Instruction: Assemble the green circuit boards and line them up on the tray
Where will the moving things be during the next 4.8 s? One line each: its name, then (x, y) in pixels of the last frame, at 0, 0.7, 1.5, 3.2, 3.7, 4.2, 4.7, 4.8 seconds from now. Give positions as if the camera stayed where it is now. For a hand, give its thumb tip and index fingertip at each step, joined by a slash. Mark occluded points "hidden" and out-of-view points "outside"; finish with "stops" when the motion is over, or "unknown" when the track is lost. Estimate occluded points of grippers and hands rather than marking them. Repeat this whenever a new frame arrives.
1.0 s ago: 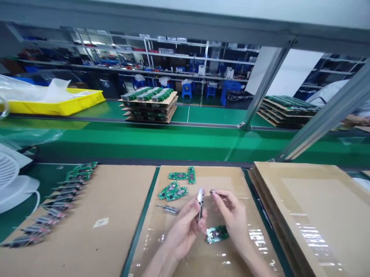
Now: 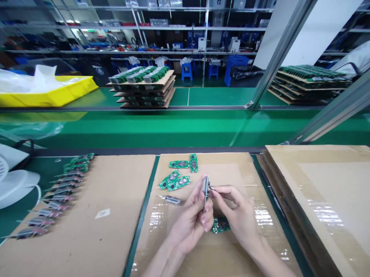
silver coin battery: (212, 187) (212, 188) hidden (240, 169) (238, 171) (240, 169) (238, 169) (236, 170)
green circuit board with display: (206, 192) (208, 193) (209, 194) (216, 194) stops
green circuit board with display: (221, 225) (221, 225) (221, 225) (221, 225) (221, 225) (221, 225) (226, 216) (218, 197)
left hand: (206, 193)/(205, 175) (209, 191)/(203, 173) (214, 199)/(206, 175) unknown
right hand: (214, 194)/(212, 192) (216, 196)/(211, 192) (217, 188)/(208, 191) (242, 170)/(240, 170) (241, 171)/(239, 172) (243, 169)/(239, 170) (242, 170)/(238, 170) (240, 172)/(236, 172)

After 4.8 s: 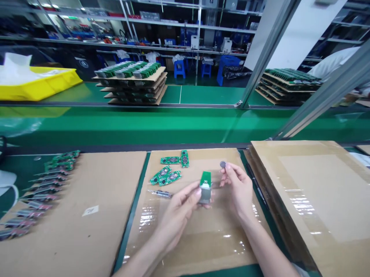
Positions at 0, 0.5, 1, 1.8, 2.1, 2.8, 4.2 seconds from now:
silver coin battery: (223, 164) (206, 177) (210, 178) (200, 185) hidden hidden (212, 173)
green circuit board with display: (205, 189) (187, 186) (194, 192) (196, 194) (198, 193) (197, 194) (206, 195)
left hand: (205, 194)/(211, 184) (197, 189)/(186, 186) (199, 193)/(201, 176) (198, 195)/(200, 173) (204, 195)/(195, 171) (204, 196)/(196, 175) (182, 201)/(179, 188)
right hand: (226, 166)/(223, 166) (211, 176)/(206, 177) (214, 181)/(210, 180) (205, 194)/(200, 189) (209, 188)/(199, 188) (202, 188)/(197, 194) (215, 172)/(213, 173)

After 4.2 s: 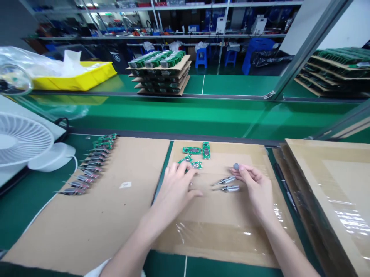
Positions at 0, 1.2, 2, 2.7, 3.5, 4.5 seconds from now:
silver coin battery: (236, 166) (220, 177) (236, 168) (248, 161) (236, 165) (220, 177)
green circuit board with display: hidden (215, 183) (218, 185) (233, 195) (232, 192) (232, 192)
green circuit board with display: (194, 165) (194, 165) (194, 165) (194, 165) (194, 165) (215, 183)
left hand: (202, 189)/(200, 176) (219, 185)/(216, 164) (222, 189)/(212, 166) (226, 197)/(235, 192) (209, 179)/(208, 172) (218, 184)/(215, 164)
right hand: (239, 165)/(236, 166) (226, 186)/(219, 180) (222, 183)/(216, 178) (253, 161)/(250, 161) (239, 165)/(236, 165) (225, 184)/(219, 181)

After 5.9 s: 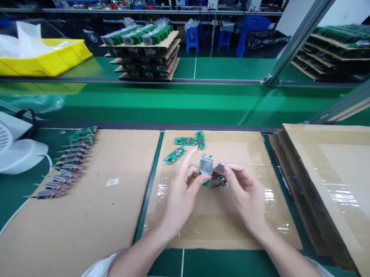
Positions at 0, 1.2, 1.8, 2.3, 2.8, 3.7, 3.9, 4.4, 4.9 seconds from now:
silver coin battery: (220, 167) (237, 153) (219, 165) (220, 169) (233, 160) (255, 145) (256, 146) (253, 147) (239, 151)
green circuit board with display: (206, 169) (231, 190) stops
green circuit board with display: (175, 155) (176, 154) (213, 174) (215, 175) (216, 176) (222, 166) stops
green circuit board with display: (201, 140) (201, 140) (201, 140) (201, 140) (201, 140) (201, 140) (201, 140) (202, 140) (206, 155)
left hand: (209, 175)/(201, 153) (181, 157)/(177, 144) (217, 177)/(220, 163) (219, 177)/(211, 155) (220, 182)/(209, 154) unknown
right hand: (229, 169)/(225, 166) (242, 153)/(238, 153) (225, 172)/(220, 169) (224, 176)/(216, 171) (222, 175)/(213, 172) (262, 149)/(257, 147) (262, 149)/(257, 147) (260, 150)/(255, 147) (242, 158)/(238, 153)

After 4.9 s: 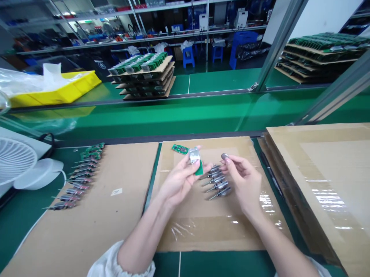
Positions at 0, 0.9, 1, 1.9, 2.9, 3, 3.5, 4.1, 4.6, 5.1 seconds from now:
silver coin battery: (224, 156) (213, 166) (215, 167) hidden (229, 156) (229, 156) (213, 164) hidden hidden hidden
green circuit board with display: (196, 162) (209, 172) (209, 172) (212, 170) stops
green circuit board with display: (180, 149) (180, 149) (180, 149) (180, 149) (183, 150) (182, 145) (200, 168) (208, 174) (211, 176) (211, 172)
left hand: (200, 160)/(201, 148) (212, 173)/(209, 155) (213, 173)/(209, 155) (211, 173)/(205, 152) (180, 152)/(188, 145) (183, 149)/(187, 143) (205, 171)/(201, 152) (210, 176)/(206, 155) (213, 180)/(205, 155) (209, 174)/(202, 154)
right hand: (227, 162)/(225, 157) (217, 174)/(210, 170) (218, 173)/(211, 170) (216, 170)/(212, 166) (233, 160)/(231, 156) (233, 160)/(230, 156) (217, 171)/(214, 167) (216, 174)/(209, 171) (212, 173)/(206, 171) (214, 170)/(210, 170)

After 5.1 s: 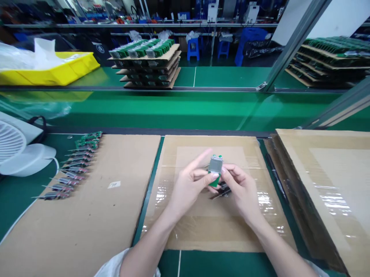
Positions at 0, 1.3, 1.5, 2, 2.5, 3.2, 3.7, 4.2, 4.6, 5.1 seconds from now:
silver coin battery: hidden (240, 161) (240, 160) (233, 158) (218, 166) hidden hidden (231, 158) (244, 152) (239, 158)
green circuit board with display: (215, 170) (214, 158) stops
green circuit board with display: (53, 196) (30, 215) (27, 220) (151, 182) (210, 168) (214, 171) (216, 174) (210, 151) stops
left hand: (217, 173)/(209, 151) (49, 211)/(42, 195) (51, 209)/(51, 206) (151, 178)/(160, 167) (212, 171)/(214, 157) (218, 173)/(206, 152) (220, 177)/(207, 153) (209, 158)/(208, 149) (210, 150)/(214, 152) (213, 153)/(215, 153)
right hand: (223, 169)/(216, 169) (241, 163)/(241, 161) (242, 162)/(242, 160) (239, 160)/(236, 159) (222, 172)/(218, 168) (223, 171)/(216, 168) (223, 171)/(214, 170) (237, 164)/(232, 161) (250, 157)/(245, 152) (243, 155)/(242, 159)

